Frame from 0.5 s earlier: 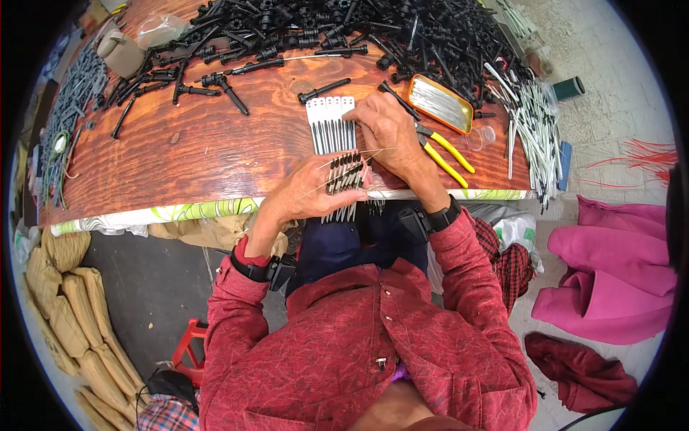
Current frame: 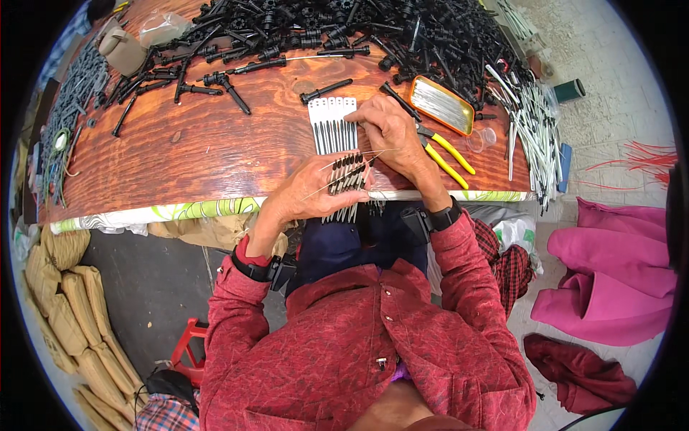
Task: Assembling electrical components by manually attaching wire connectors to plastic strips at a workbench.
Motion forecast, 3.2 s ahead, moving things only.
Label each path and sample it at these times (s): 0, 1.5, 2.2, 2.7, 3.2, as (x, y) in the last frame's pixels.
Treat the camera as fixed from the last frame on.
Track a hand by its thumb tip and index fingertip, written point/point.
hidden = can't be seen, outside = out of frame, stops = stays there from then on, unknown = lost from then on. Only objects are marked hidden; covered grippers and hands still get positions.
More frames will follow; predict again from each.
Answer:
right hand: (366, 121)/(356, 116) (362, 120)/(352, 116) (354, 121)/(339, 117) (349, 133)/(334, 119) (351, 125)/(337, 117)

